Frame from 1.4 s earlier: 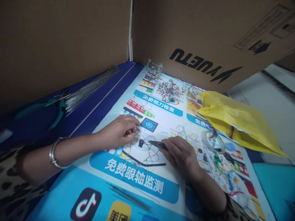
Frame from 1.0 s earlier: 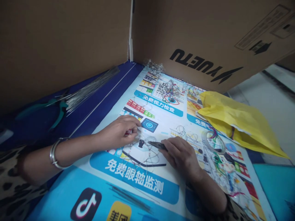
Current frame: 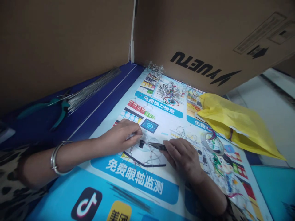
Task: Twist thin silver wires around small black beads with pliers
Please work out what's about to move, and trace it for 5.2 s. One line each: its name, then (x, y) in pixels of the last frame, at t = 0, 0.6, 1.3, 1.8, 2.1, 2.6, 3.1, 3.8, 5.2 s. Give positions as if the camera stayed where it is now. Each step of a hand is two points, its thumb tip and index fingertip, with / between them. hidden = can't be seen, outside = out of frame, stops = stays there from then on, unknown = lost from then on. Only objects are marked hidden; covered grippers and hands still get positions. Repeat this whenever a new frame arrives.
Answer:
left hand: (140, 136)/(139, 138) (139, 137)/(137, 140) (146, 146)/(145, 137) (143, 143)/(146, 142) (140, 141)/(146, 143) (139, 141)/(143, 143) (139, 140)/(143, 140) (142, 138)/(141, 140) (141, 142)/(142, 138)

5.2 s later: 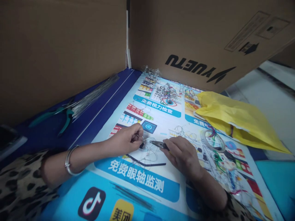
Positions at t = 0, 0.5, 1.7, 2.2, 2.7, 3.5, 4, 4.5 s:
needle-nose pliers with yellow-black handles: (163, 145) (160, 145) (156, 150) (154, 151) (156, 149) (159, 145) (158, 145) (158, 148)
left hand: (140, 142)/(141, 139) (136, 143)/(141, 139) (137, 145)/(141, 137) stops
right hand: (162, 149)/(163, 144) (159, 148)/(161, 144) (165, 149)/(159, 144) (163, 151)/(157, 146) (163, 147)/(159, 145) (163, 145)/(161, 143) (163, 144)/(160, 142) (162, 146)/(159, 144)

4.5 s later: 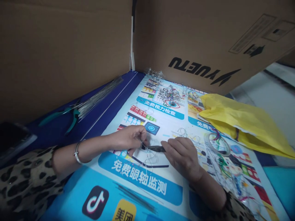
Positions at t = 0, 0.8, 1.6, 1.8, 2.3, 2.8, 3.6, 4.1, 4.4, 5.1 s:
looped silver wire piece: (147, 155) (147, 156) (148, 155) (148, 154) (149, 154) (150, 154) (150, 153) (146, 157) (145, 159) (144, 161)
left hand: (139, 147)/(144, 140) (139, 146)/(144, 140) (140, 146)/(142, 144) (139, 144)/(141, 144) (142, 143)/(148, 142) (144, 142)/(147, 143) (144, 141)/(145, 143) (145, 139)/(143, 143) stops
right hand: (165, 148)/(162, 146) (166, 149)/(161, 146) (165, 147)/(162, 145) (164, 147)/(162, 144) (163, 146)/(162, 144) (161, 147)/(161, 143) (166, 148)/(163, 142) (163, 151)/(158, 148) (161, 152)/(158, 149) (159, 152)/(157, 151)

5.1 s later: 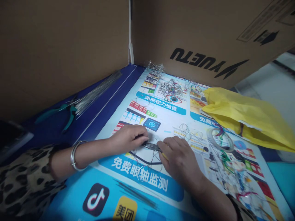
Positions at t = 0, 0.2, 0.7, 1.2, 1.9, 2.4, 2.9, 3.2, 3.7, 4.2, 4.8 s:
right hand: (161, 149)/(158, 147) (160, 150)/(158, 148) (160, 149)/(159, 150) (161, 150)/(161, 152) (162, 152)/(163, 153) (161, 151)/(162, 154) (161, 151)/(161, 154) (160, 151)/(161, 154) (163, 155)/(165, 157) (160, 155)/(162, 156) (160, 154)/(161, 157)

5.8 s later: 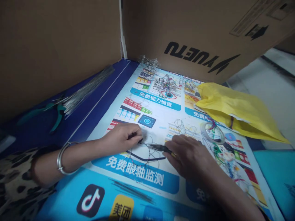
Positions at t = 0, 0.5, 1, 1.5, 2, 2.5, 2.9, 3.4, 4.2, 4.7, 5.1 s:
needle-nose pliers with yellow-black handles: (163, 148) (166, 147) (164, 146) (162, 146) (162, 146) (164, 154) (161, 151) (155, 141) (158, 144) stops
left hand: (140, 136)/(138, 141) (141, 138)/(147, 136) (143, 139)/(143, 140) (147, 144)/(145, 144) (149, 144)/(147, 145) (146, 144)/(143, 145) (145, 142)/(144, 144) (143, 133)/(142, 136) (142, 136)/(141, 140) (144, 137)/(141, 141) (144, 139)/(142, 142)
right hand: (166, 151)/(168, 152) (170, 149)/(171, 149) (170, 148)/(170, 149) (170, 148)/(170, 152) (168, 148)/(170, 151) (168, 157)/(170, 157) (164, 154)/(167, 155) (158, 142)/(160, 145) (165, 145)/(165, 150) stops

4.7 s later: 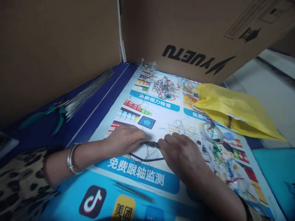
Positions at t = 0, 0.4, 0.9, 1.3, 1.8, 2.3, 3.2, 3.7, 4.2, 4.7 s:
right hand: (165, 144)/(165, 152) (165, 145)/(165, 152) (165, 145)/(166, 153) (165, 145)/(166, 151) (162, 145)/(163, 148) (159, 146)/(161, 147) (159, 145)/(161, 146) (160, 145)/(162, 145) (161, 145)/(162, 147) (159, 143)/(160, 145)

